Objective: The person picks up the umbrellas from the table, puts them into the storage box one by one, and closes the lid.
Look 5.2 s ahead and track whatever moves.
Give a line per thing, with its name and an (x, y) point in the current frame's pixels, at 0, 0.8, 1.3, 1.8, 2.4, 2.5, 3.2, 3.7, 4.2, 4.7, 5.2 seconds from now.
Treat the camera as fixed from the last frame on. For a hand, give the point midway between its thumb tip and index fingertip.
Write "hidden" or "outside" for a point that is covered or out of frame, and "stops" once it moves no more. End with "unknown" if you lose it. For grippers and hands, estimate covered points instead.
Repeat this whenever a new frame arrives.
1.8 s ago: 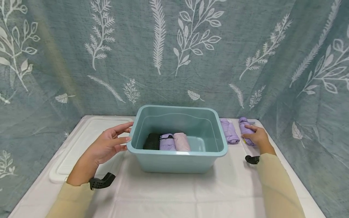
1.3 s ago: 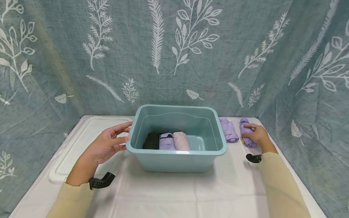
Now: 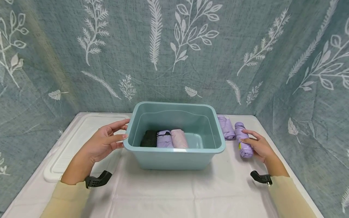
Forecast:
slim lavender folded umbrella with yellow tag: (243, 140) (240, 140) (237, 136) (234, 129) (230, 122) (228, 121) (212, 118) (204, 116) (198, 116) (195, 121) (191, 127)
right hand: (231, 134) (230, 134) (228, 132) (223, 125) (219, 116) (217, 116) (202, 114) (192, 111) (184, 112) (180, 118) (176, 125)

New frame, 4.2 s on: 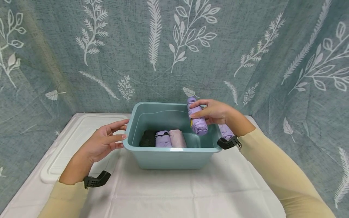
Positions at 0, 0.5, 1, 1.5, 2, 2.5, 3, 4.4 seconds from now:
slim lavender folded umbrella with yellow tag: (197, 116) (193, 121) (190, 127) (188, 133) (188, 138) (188, 141) (191, 141) (191, 140)
right hand: (183, 112) (179, 118) (175, 125) (174, 131) (174, 137) (175, 140) (175, 140) (176, 125)

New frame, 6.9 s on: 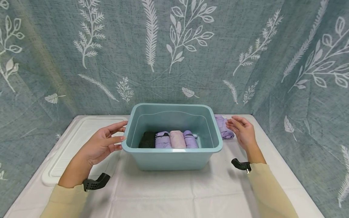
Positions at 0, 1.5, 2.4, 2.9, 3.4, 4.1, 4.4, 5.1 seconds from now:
right hand: (223, 118) (211, 124) (210, 125) stops

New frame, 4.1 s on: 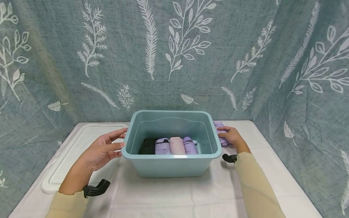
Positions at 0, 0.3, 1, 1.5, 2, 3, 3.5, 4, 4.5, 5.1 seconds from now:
thick lavender folded umbrella: (222, 134) (222, 134) (222, 134) (222, 137) (224, 138) (225, 137) (228, 138) (231, 136) (226, 133) (216, 129)
right hand: (209, 131) (209, 131) (208, 132) (209, 134) (210, 136) (212, 137) (216, 136) (220, 133) (216, 130) (206, 126)

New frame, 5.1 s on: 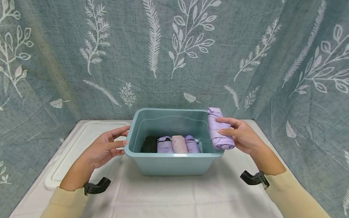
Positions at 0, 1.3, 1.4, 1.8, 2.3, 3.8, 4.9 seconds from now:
thick lavender folded umbrella: (219, 128) (200, 124) (199, 124) (198, 124) (198, 128) (199, 139) (199, 142)
right hand: (209, 125) (188, 121) (187, 121) (184, 121) (183, 125) (184, 135) (186, 135)

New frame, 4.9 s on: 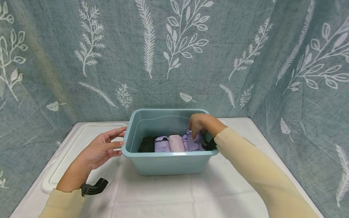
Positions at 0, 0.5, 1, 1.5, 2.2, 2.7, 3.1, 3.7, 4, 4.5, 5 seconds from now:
left hand: (122, 134) (122, 133) (122, 134) (121, 134) (118, 138) (110, 146) (106, 148) (95, 140) (91, 138) (88, 136) (88, 136)
right hand: (183, 134) (182, 130) (181, 126) (190, 124) (200, 146) (199, 154) stops

